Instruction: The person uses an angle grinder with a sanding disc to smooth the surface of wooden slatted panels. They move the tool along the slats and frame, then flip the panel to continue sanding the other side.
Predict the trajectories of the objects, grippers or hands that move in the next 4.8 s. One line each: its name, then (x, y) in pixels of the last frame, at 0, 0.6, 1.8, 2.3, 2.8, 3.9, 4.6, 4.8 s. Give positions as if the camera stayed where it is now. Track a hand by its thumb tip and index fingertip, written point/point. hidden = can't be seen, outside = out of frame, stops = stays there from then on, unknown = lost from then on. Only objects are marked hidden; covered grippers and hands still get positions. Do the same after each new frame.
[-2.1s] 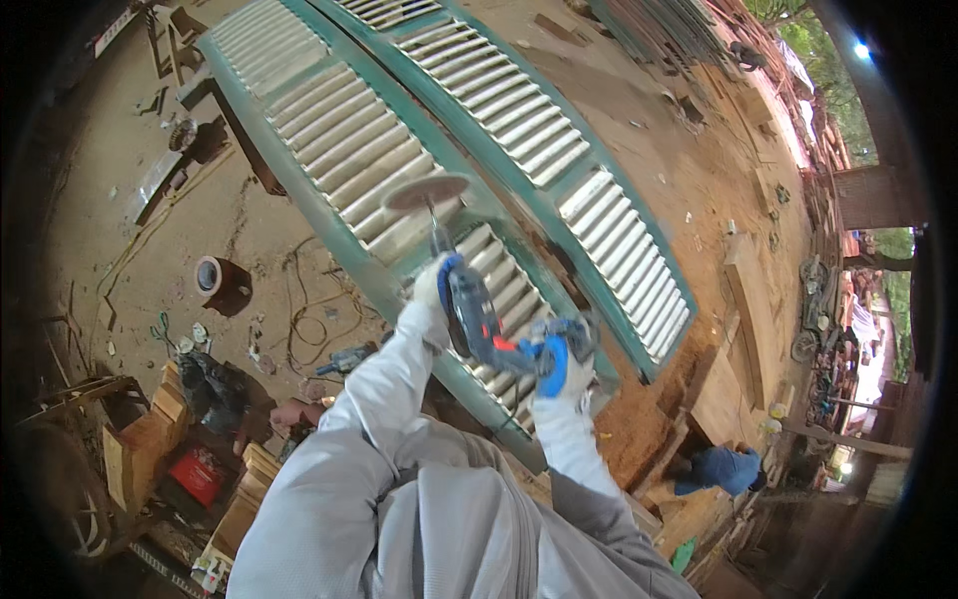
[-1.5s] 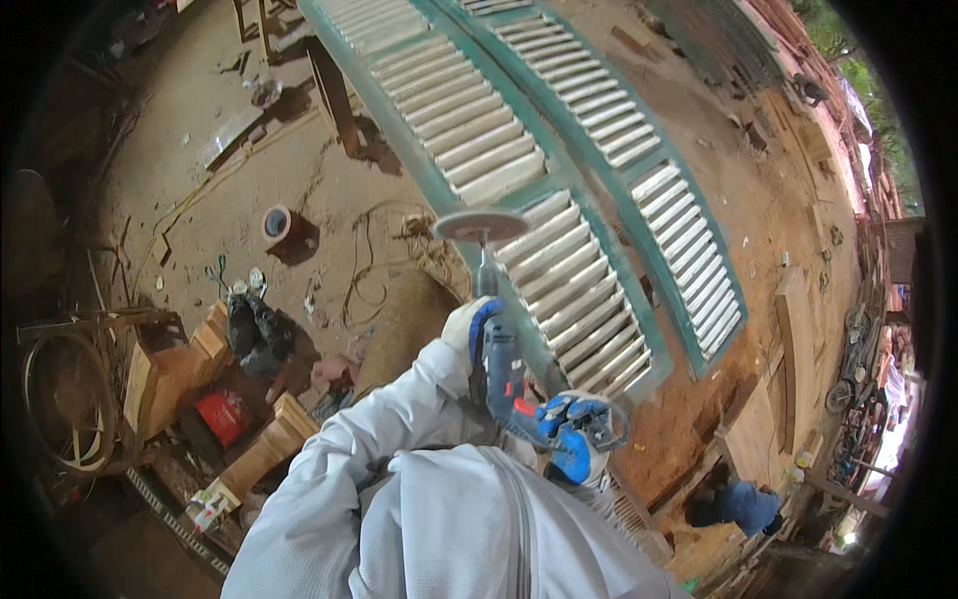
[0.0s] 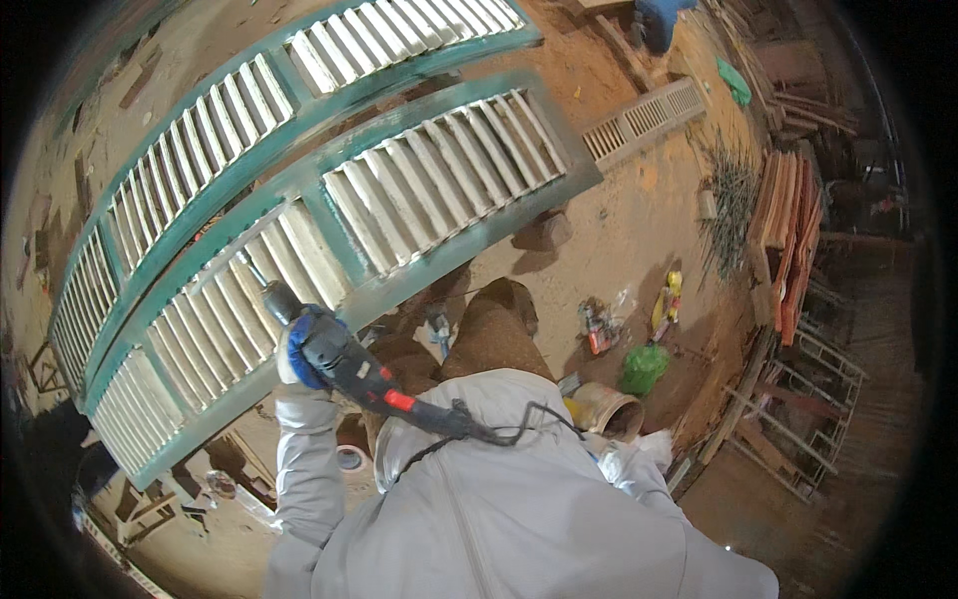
corded power sander with round sanding disc: (338, 359) (350, 399) (228, 446) (184, 459) (208, 469) (186, 507) (165, 469) (157, 452)
green louvered shutter panel with white slats: (239, 307) (239, 307) (239, 307) (231, 319) (221, 334) (197, 363) stops
left hand: (302, 321)/(315, 312) (307, 341)/(319, 344) (219, 423)/(218, 412) (157, 428)/(162, 427) (183, 438)/(188, 434) (187, 475)/(186, 468) (177, 430)/(183, 435) (164, 408)/(167, 417)
right hand: (576, 436)/(571, 435) (455, 474)/(445, 434) (299, 513)/(293, 486) (234, 393)/(245, 382) (240, 389)/(249, 388) (211, 566)/(207, 547) (173, 522)/(175, 514) (169, 504)/(171, 496)

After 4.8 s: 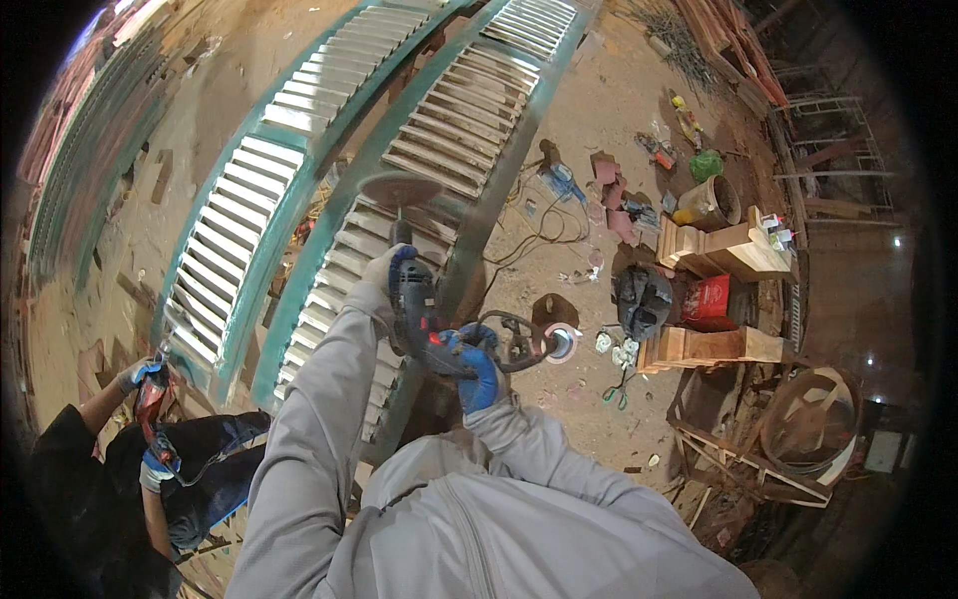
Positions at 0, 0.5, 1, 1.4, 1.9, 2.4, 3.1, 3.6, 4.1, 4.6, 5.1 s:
corded power sander with round sanding disc: (415, 299) (416, 300) (448, 354) (411, 313) (410, 337) (429, 311) (405, 244) (433, 262) (419, 245) (464, 266) (433, 261)
left hand: (407, 246)/(413, 258) (414, 250)/(419, 260) (441, 312)/(444, 307) (409, 262)/(414, 276) (394, 289)/(401, 297) (420, 260)/(424, 272) (394, 201)/(399, 214) (432, 217)/(436, 229) (419, 197)/(423, 210) (472, 221)/(476, 234) (439, 222)/(441, 231)
right hand: (465, 350)/(464, 335) (446, 354)/(448, 346) (481, 411)/(482, 398) (447, 378)/(450, 364) (448, 397)/(448, 386) (473, 371)/(468, 364) (451, 294)/(448, 289) (466, 313)/(466, 308) (447, 304)/(449, 288) (472, 339)/(471, 320) (458, 318)/(458, 304)

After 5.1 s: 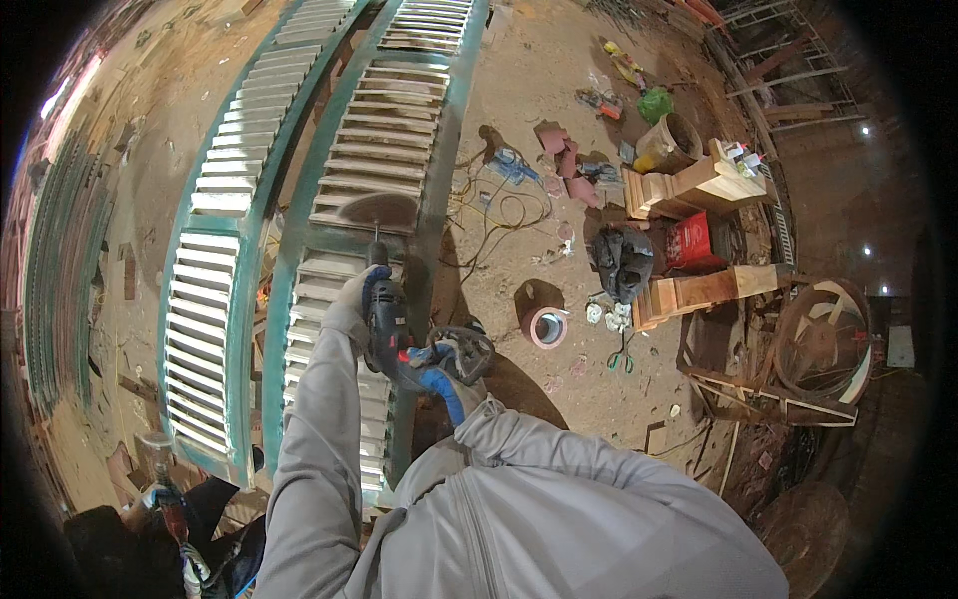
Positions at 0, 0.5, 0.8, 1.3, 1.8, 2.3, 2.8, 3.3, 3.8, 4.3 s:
corded power sander with round sanding disc: (385, 314) (367, 305) (337, 290) (372, 289) (360, 276) (362, 277) (430, 284) (410, 290) (397, 291) (368, 281)
left hand: (383, 268)/(387, 276) (361, 258)/(370, 270) (318, 242)/(328, 252) (359, 236)/(367, 251) (348, 231)/(357, 240) (349, 235)/(357, 245) (423, 234)/(428, 243) (396, 240)/(403, 251) (395, 242)/(404, 250) (358, 236)/(367, 246)
right hand: (421, 369)/(418, 354) (417, 350)/(412, 341) (384, 327)/(379, 323) (411, 339)/(411, 325) (408, 311)/(404, 302) (404, 317)/(402, 310) (453, 342)/(453, 328) (455, 344)/(456, 332) (441, 334)/(441, 326) (416, 319)/(413, 311)

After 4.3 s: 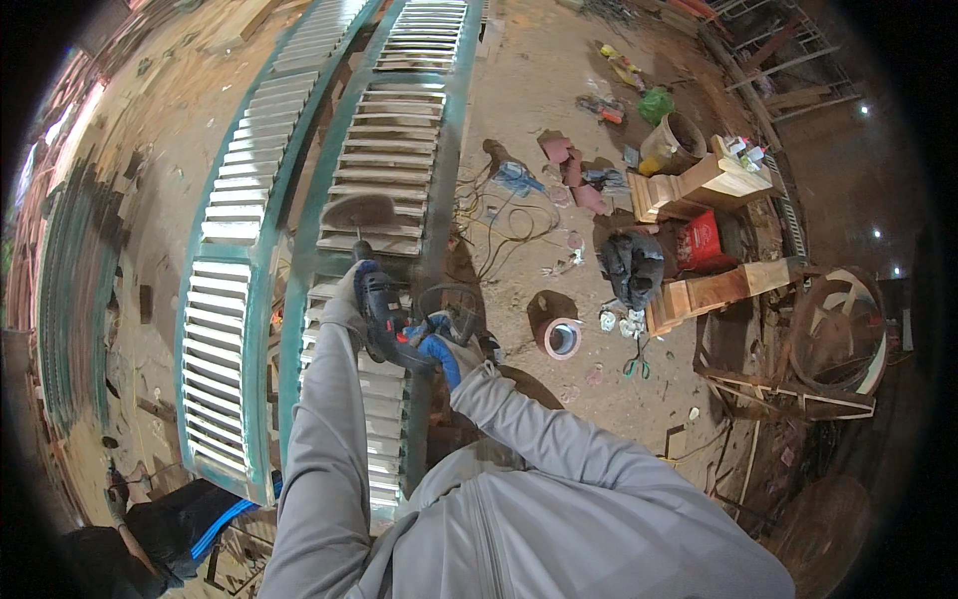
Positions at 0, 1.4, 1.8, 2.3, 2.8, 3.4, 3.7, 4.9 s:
corded power sander with round sanding disc: (376, 304) (381, 279) (400, 286) (418, 298) (370, 281) (360, 263) (374, 260) (426, 282)
left hand: (366, 261)/(374, 269) (368, 234)/(376, 246) (392, 243)/(401, 253) (410, 251)/(420, 261) (355, 240)/(370, 250) (349, 226)/(355, 233) (361, 218)/(368, 232) (419, 238)/(426, 246)
right hand: (422, 340)/(418, 332) (425, 318)/(424, 307) (444, 327)/(441, 321) (460, 348)/(461, 337) (414, 317)/(409, 310) (400, 289)/(398, 282) (412, 282)/(411, 282) (472, 328)/(475, 314)

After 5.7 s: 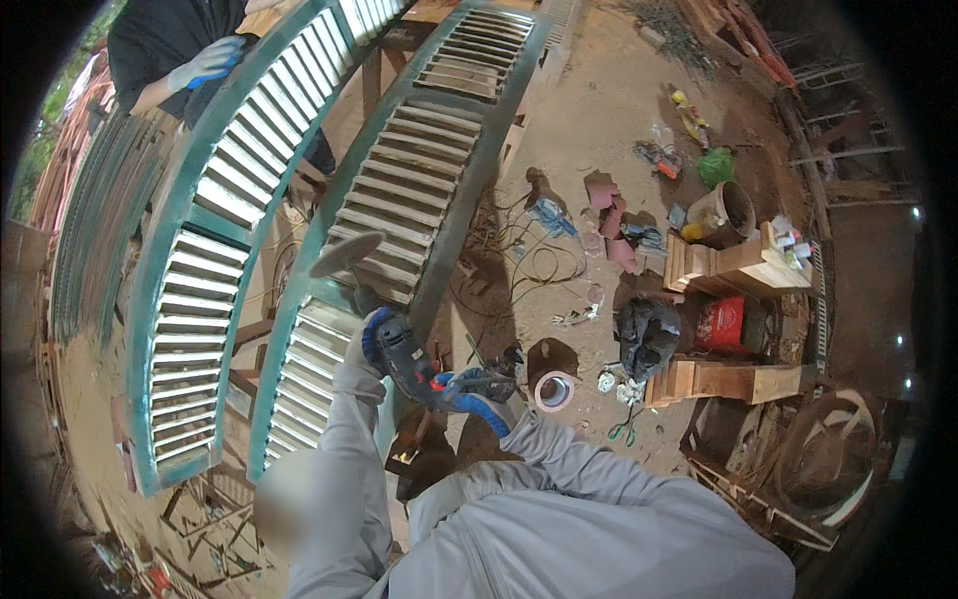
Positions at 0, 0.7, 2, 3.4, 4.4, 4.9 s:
corded power sander with round sanding disc: (398, 349) (446, 313) (379, 287) (382, 285) (379, 285) (420, 281)
left hand: (376, 312)/(388, 310) (429, 270)/(434, 276) (378, 246)/(379, 255) (383, 237)/(386, 247) (380, 238)/(385, 248) (424, 238)/(427, 247)
right hand: (456, 399)/(448, 390) (502, 363)/(499, 357) (404, 341)/(404, 332) (422, 336)/(421, 329) (409, 328)/(409, 324) (446, 335)/(448, 327)

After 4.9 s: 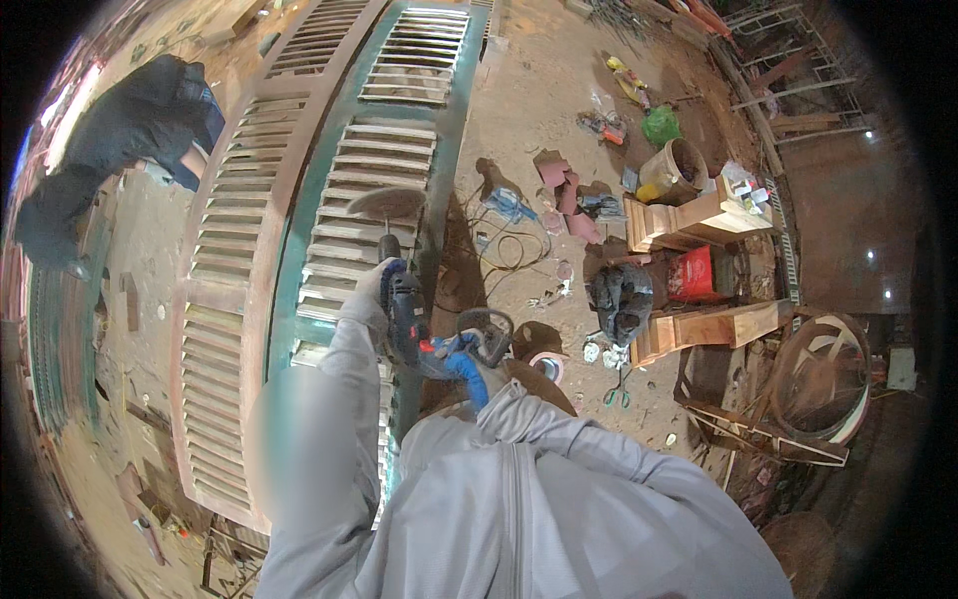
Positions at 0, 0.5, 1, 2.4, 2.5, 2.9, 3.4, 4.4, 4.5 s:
corded power sander with round sanding disc: (404, 307) (367, 296) (380, 302) (362, 292) (362, 283) (371, 256) (364, 273) (388, 289) (386, 285)
left hand: (395, 261)/(401, 269) (357, 252)/(362, 257) (369, 252)/(374, 262) (324, 272)/(340, 269) (325, 257)/(342, 257) (350, 218)/(359, 224) (360, 231)/(364, 240) (382, 241)/(388, 250) (376, 237)/(382, 247)
right hand: (445, 358)/(444, 349) (414, 330)/(409, 328) (429, 339)/(426, 335) (410, 273)/(409, 267) (411, 266)/(408, 262) (431, 265)/(425, 262) (414, 313)/(416, 303) (443, 332)/(440, 327) (437, 327)/(432, 322)

